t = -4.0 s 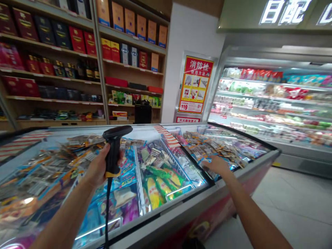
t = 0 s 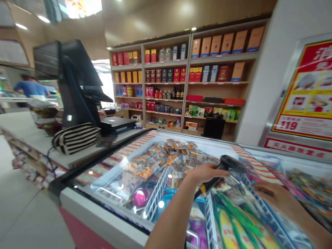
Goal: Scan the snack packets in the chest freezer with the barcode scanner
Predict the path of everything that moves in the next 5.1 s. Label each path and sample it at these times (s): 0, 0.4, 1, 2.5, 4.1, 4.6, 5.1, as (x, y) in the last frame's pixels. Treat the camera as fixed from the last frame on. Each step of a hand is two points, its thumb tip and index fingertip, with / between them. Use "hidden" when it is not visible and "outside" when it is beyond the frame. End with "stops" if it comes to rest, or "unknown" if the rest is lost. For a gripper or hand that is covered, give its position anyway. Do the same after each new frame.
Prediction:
black and yellow barcode scanner: (219, 174) (220, 172) (231, 179) (195, 159) (207, 168) (191, 163) (204, 169)
blue-edged snack packet: (249, 182) (260, 181) (279, 178) (231, 166) hidden hidden hidden
left hand: (231, 174)/(225, 180) (232, 175)/(225, 180) (242, 178)/(237, 186) (206, 157)/(199, 162) (214, 163)/(212, 170) (199, 158)/(195, 164) (214, 164)/(210, 171)

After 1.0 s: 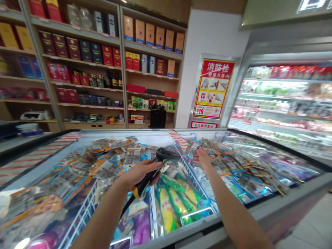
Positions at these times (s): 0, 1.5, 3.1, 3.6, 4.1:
black and yellow barcode scanner: (155, 168) (125, 159) (134, 166) (118, 166) (133, 168)
blue-edged snack packet: (192, 150) (165, 152) hidden hidden hidden
left hand: (163, 163)/(160, 172) (137, 153)/(131, 161) (142, 157)/(141, 165) (128, 156)/(125, 164) (143, 159)/(140, 167)
right hand: (196, 150)/(192, 153) (171, 150)/(171, 147) unknown

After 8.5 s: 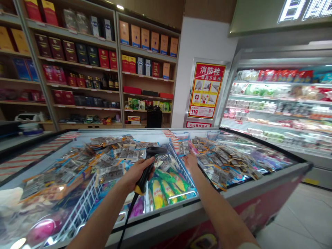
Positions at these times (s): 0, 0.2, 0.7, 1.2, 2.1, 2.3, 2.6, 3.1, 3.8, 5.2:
black and yellow barcode scanner: (148, 166) (148, 167) (149, 166) (155, 164) (110, 163) (100, 167) (115, 165) (162, 167) (156, 166) (114, 162)
blue-edged snack packet: (184, 147) (183, 148) (183, 146) (184, 146) (164, 147) (160, 148) (153, 148) stops
orange-edged snack packet: hidden hidden hidden hidden hidden hidden hidden (220, 176) (192, 150) (166, 147)
left hand: (156, 158)/(153, 165) (155, 158)/(153, 166) (155, 158)/(156, 164) (160, 154)/(162, 161) (118, 154)/(118, 162) (108, 158)/(107, 164) (122, 157)/(122, 162) (170, 160)/(167, 168) (163, 158)/(160, 165) (122, 153)/(120, 161)

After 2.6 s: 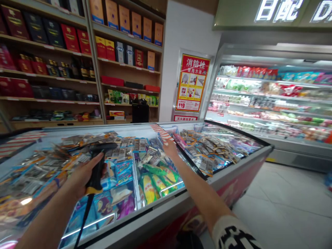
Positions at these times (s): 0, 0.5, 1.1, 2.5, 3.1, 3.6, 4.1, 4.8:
black and yellow barcode scanner: (97, 166) (152, 163) (145, 162) (94, 164) (90, 164) (140, 161) (133, 163) (136, 161)
orange-edged snack packet: hidden (206, 164) (181, 143) (154, 142) (139, 146) hidden hidden hidden
small clear snack packet: hidden hidden hidden hidden hidden (192, 150) (170, 143) (168, 144)
left hand: (105, 157)/(106, 162) (160, 155)/(157, 163) (153, 154)/(150, 161) (105, 152)/(103, 161) (100, 156)/(99, 162) (149, 153)/(146, 162) (143, 153)/(140, 160) (144, 151)/(143, 158)
right hand: (164, 146)/(162, 141) (203, 161)/(207, 158) (182, 148)/(184, 144) (153, 146)/(153, 141) (156, 144)/(157, 139) (191, 154)/(195, 153) (169, 149)/(172, 147) (166, 151)/(170, 148)

